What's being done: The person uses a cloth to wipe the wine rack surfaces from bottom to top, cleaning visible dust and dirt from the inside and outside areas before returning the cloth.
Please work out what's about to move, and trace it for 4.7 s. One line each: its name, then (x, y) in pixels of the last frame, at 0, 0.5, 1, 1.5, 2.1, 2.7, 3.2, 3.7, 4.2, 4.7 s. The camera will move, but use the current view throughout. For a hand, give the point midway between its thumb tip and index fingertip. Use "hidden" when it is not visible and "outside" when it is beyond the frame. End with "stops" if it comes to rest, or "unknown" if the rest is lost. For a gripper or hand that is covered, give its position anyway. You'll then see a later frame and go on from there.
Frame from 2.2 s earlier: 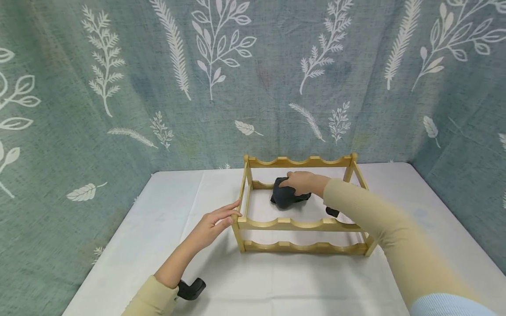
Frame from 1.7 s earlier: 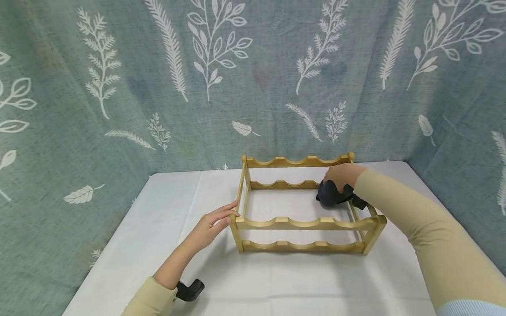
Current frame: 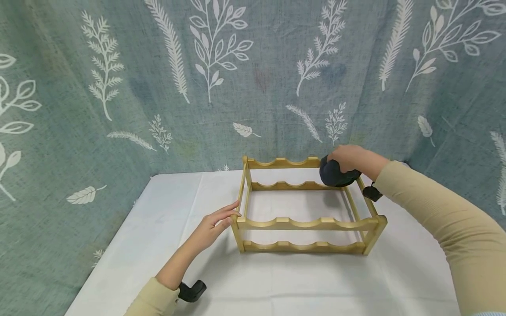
dark gray folded cloth: (308, 179) (321, 187) (306, 179) (365, 174) (367, 179) (389, 190) (383, 210) (358, 228) (354, 219) (366, 172)
left hand: (228, 217) (229, 217) (229, 217) (229, 216) (230, 216) (231, 217) (226, 205) (219, 184) (216, 174) (255, 206)

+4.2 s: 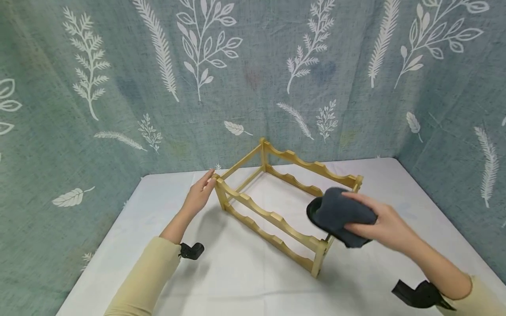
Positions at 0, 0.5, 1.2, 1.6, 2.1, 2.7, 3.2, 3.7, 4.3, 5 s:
dark gray folded cloth: (343, 216) (356, 169) (362, 182) (364, 195) (354, 209) (348, 207) (341, 210) (333, 227) (258, 269) (333, 263)
left hand: (207, 174) (246, 205) (245, 202) (241, 193) (237, 182) (242, 214) (237, 210) (238, 207) (240, 201) (241, 202)
right hand: (333, 206) (347, 163) (350, 178) (351, 191) (340, 207) (339, 201) (332, 209) (312, 236) (254, 270) (323, 264)

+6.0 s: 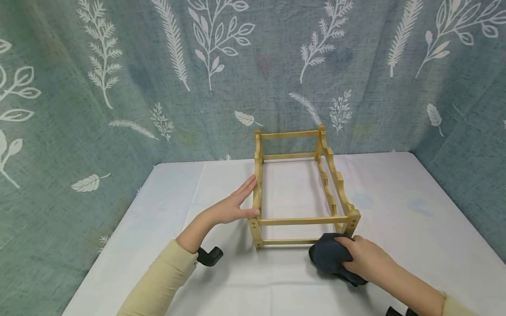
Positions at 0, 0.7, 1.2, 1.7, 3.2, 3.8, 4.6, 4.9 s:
dark gray folded cloth: (337, 257) (262, 234) (344, 237) (289, 239) (361, 247) (295, 242) (265, 240) (297, 228)
right hand: (324, 254) (258, 233) (334, 235) (282, 236) (350, 246) (288, 240) (260, 237) (289, 223)

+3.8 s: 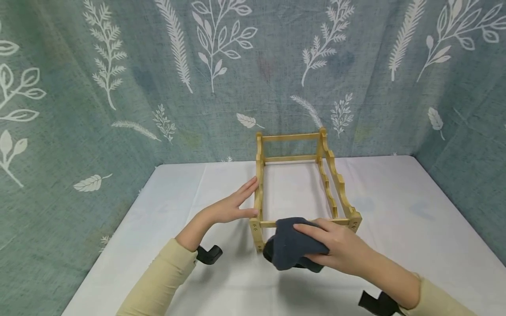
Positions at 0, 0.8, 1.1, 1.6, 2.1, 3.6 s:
dark gray folded cloth: (296, 243) (266, 241) (298, 229) (355, 230) (330, 146) (289, 170)
right hand: (289, 241) (261, 238) (290, 224) (344, 219) (321, 140) (281, 164)

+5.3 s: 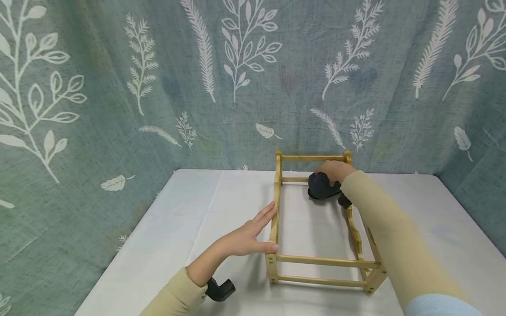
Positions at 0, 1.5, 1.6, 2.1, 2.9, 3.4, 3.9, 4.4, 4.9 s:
dark gray folded cloth: (323, 186) (307, 167) (296, 167) (329, 166) (377, 156) (409, 198) (410, 221) stops
right hand: (310, 179) (295, 162) (286, 162) (314, 159) (365, 150) (396, 190) (398, 216) (398, 214) (383, 184)

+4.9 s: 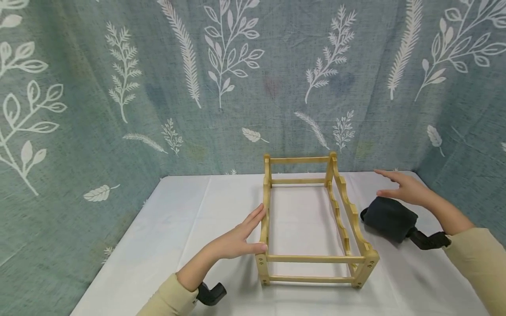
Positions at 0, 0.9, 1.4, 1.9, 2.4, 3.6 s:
wooden wine rack: (308, 219) (308, 217) (303, 220) (292, 215) (289, 211) (295, 207)
left hand: (258, 224) (257, 225) (248, 220) (218, 200) (216, 182) (225, 209)
right hand: (364, 182) (330, 178) (331, 182) (329, 199) (323, 214) (357, 208)

